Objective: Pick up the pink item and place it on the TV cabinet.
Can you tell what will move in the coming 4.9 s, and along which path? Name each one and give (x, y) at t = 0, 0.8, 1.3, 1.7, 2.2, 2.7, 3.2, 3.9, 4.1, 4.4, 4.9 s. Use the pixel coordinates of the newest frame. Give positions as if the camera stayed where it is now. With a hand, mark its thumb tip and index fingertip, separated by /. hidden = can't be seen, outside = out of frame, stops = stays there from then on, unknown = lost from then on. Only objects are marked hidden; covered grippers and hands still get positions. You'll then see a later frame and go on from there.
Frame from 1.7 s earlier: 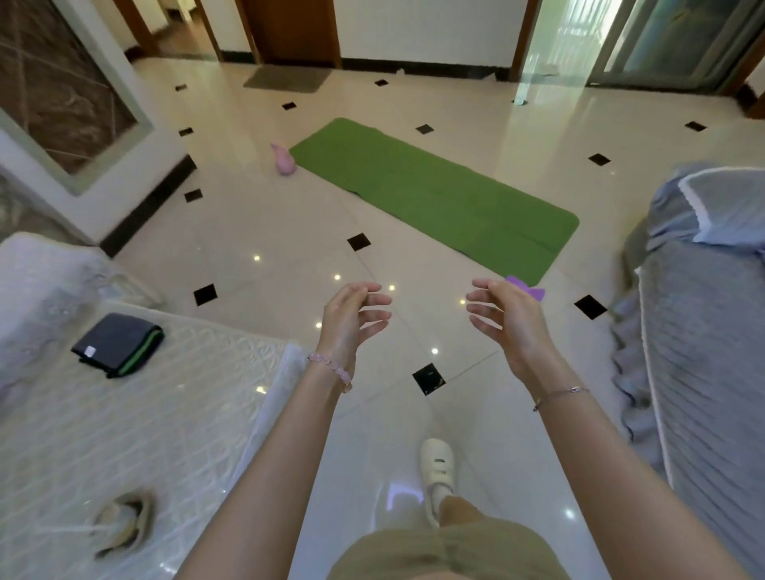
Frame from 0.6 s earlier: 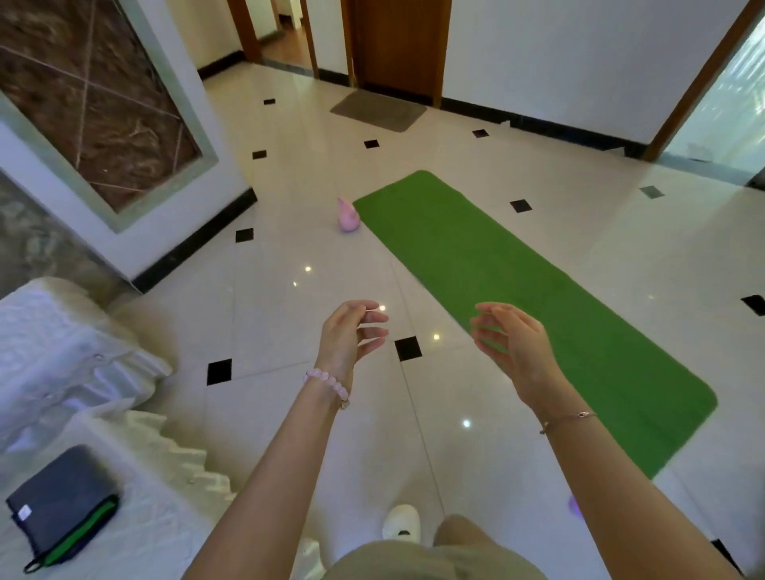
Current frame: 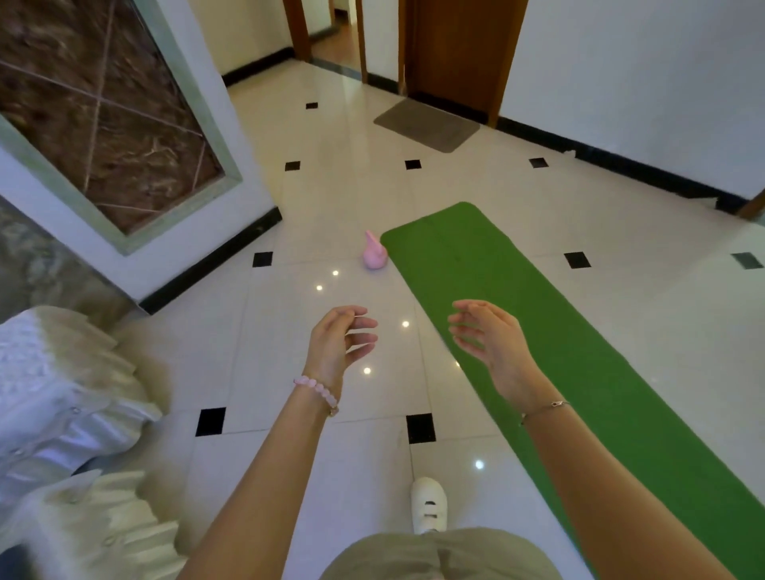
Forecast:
pink kettlebell: (374, 252) (374, 252) (374, 252) (374, 252) (374, 252) (372, 242) (349, 172) (299, 123) (290, 122) (288, 133) (290, 180)
left hand: (350, 315)/(367, 314) (312, 155)/(321, 153) (318, 124)/(324, 122) (327, 145)/(333, 143) (343, 216)/(347, 216) (336, 209)/(341, 208) (310, 137)/(316, 134) (233, 87)/(240, 90) (223, 83)/(229, 84) (223, 100)/(228, 95) (238, 170)/(235, 162)
right hand: (466, 312)/(453, 308) (387, 157)/(379, 156) (375, 128)/(369, 128) (370, 155)/(365, 155) (373, 226)/(370, 229) (360, 212)/(362, 226) (343, 132)/(345, 144) (285, 76)/(288, 86) (271, 74)/(279, 86) (261, 85)/(278, 95) (249, 138)/(275, 136)

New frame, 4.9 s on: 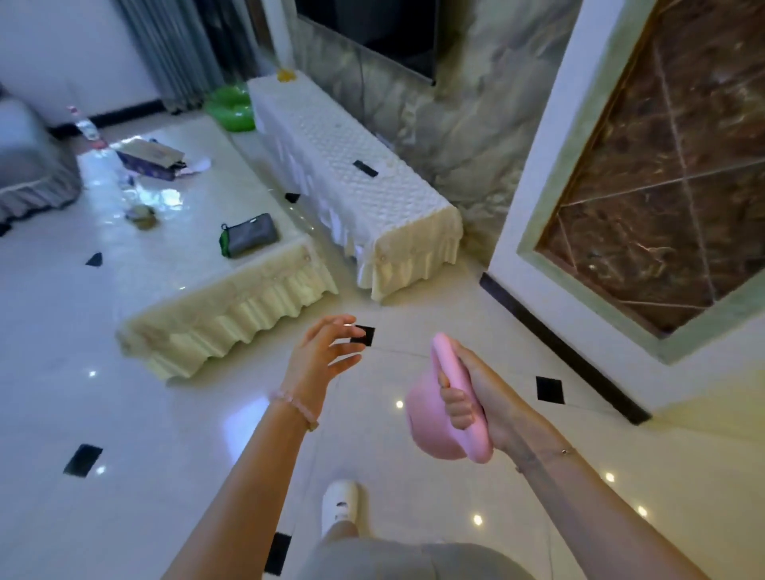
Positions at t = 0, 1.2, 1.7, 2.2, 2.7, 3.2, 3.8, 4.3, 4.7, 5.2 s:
pink kettlebell: (440, 410) (32, 308) outside outside outside outside outside outside outside (23, 43)
left hand: (344, 325)/(355, 321) outside outside outside outside outside outside outside outside (17, 23)/(16, 20)
right hand: (446, 342)/(448, 384) outside outside outside outside outside outside outside outside (38, 35)/(25, 35)

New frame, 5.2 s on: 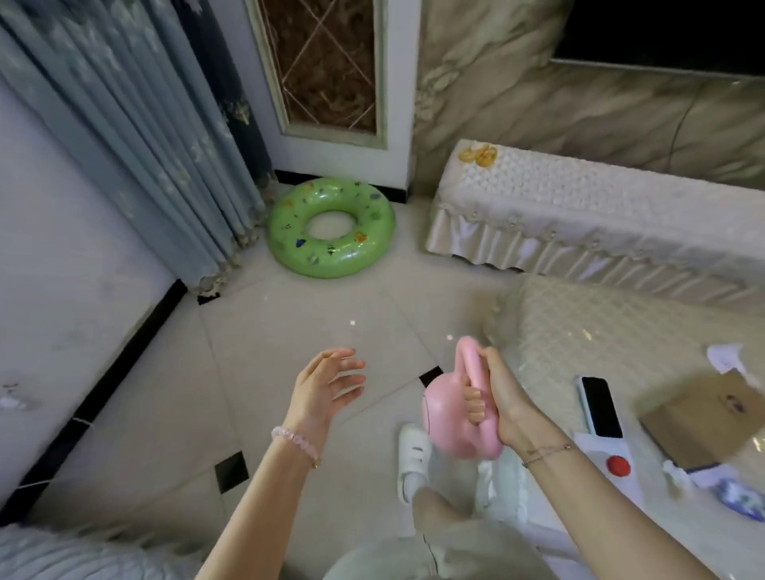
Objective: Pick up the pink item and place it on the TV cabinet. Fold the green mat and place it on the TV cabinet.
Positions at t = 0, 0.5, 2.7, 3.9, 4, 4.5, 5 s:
pink kettlebell: (458, 408) (481, 274) (480, 150) (484, 151) (484, 151) (484, 151) hidden
left hand: (341, 360)/(354, 355) (406, 207)/(413, 206) (465, 81)/(471, 81) (483, 49)/(485, 48) (489, 54)/(491, 53) (540, 100)/(538, 100) (554, 236)/(549, 241)
right hand: (475, 351)/(469, 381) (502, 225)/(494, 240) (491, 119)/(489, 121) (512, 61)/(507, 59) (516, 63)/(511, 61) (559, 120)/(556, 117) (521, 289)/(522, 279)

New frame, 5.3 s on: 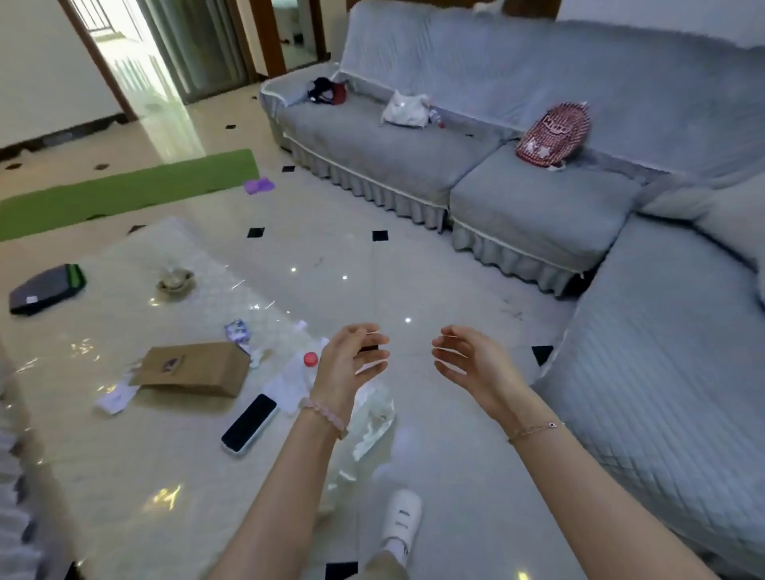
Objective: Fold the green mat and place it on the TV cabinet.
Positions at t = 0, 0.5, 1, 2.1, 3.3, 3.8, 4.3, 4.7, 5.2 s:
left hand: (365, 331)/(379, 331) (416, 208)/(428, 209) (419, 151)/(427, 149) (318, 86)/(324, 84) (221, 60)/(225, 59) (183, 60)/(187, 58) (149, 57)/(152, 54) (120, 67)/(123, 64) (119, 98)/(122, 96)
right hand: (448, 330)/(440, 333) (481, 219)/(476, 219) (470, 152)/(466, 152) (345, 81)/(343, 80) (246, 59)/(243, 58) (208, 61)/(205, 60) (174, 57)/(171, 56) (148, 68)/(145, 67) (149, 92)/(146, 90)

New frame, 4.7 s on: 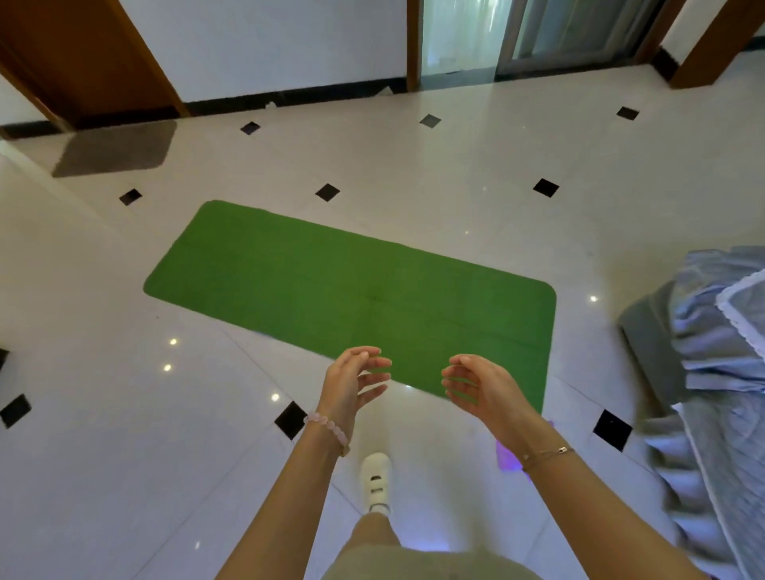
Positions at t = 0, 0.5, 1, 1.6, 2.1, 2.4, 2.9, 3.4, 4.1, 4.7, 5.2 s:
green yoga mat with blue underside: (361, 299) (361, 299) (361, 299) (361, 299) (404, 297) (400, 288) (408, 265) (412, 277) (413, 275) (414, 275) (368, 264)
left hand: (364, 356)/(380, 354) (346, 301)/(356, 300) (388, 344)/(391, 341) (393, 380)/(399, 368) (406, 330)/(412, 326) (399, 320)/(411, 308) (412, 279)/(427, 269) (413, 299)/(415, 287) (414, 307)/(416, 295) (413, 302)/(417, 300) (388, 306)/(398, 291)
right hand: (458, 360)/(447, 363) (425, 300)/(419, 298) (424, 356)/(425, 349) (412, 386)/(415, 370) (427, 322)/(428, 324) (435, 292)/(436, 295) (437, 300)/(439, 287) (440, 306)/(445, 296) (475, 319)/(481, 323) (460, 302)/(465, 291) (449, 322)/(442, 308)

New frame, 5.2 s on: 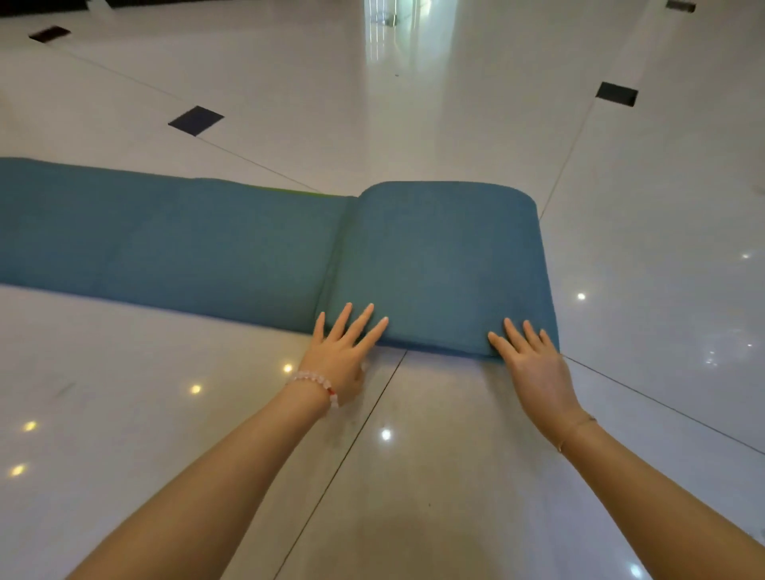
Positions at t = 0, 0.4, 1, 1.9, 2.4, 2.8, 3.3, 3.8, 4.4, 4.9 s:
green yoga mat with blue underside: (293, 257) (318, 270) (334, 289) (244, 216) (195, 249) (184, 252) (175, 244) (185, 244) (117, 212) (20, 168)
left hand: (356, 360)/(381, 313) (385, 379)/(422, 367) (377, 366)/(410, 335) (334, 306)/(326, 313) (197, 349)/(197, 330) (166, 322)/(182, 281) (114, 379)/(170, 317) (167, 345)/(199, 290) (108, 315)/(126, 255) outside
right hand: (532, 385)/(506, 346) (609, 427)/(567, 378) (578, 417)/(578, 373) (321, 251)/(307, 209) (315, 339)/(301, 313) (314, 336)/(299, 310) (315, 337)/(306, 307) (322, 323)/(329, 294) (212, 194)/(194, 169) outside

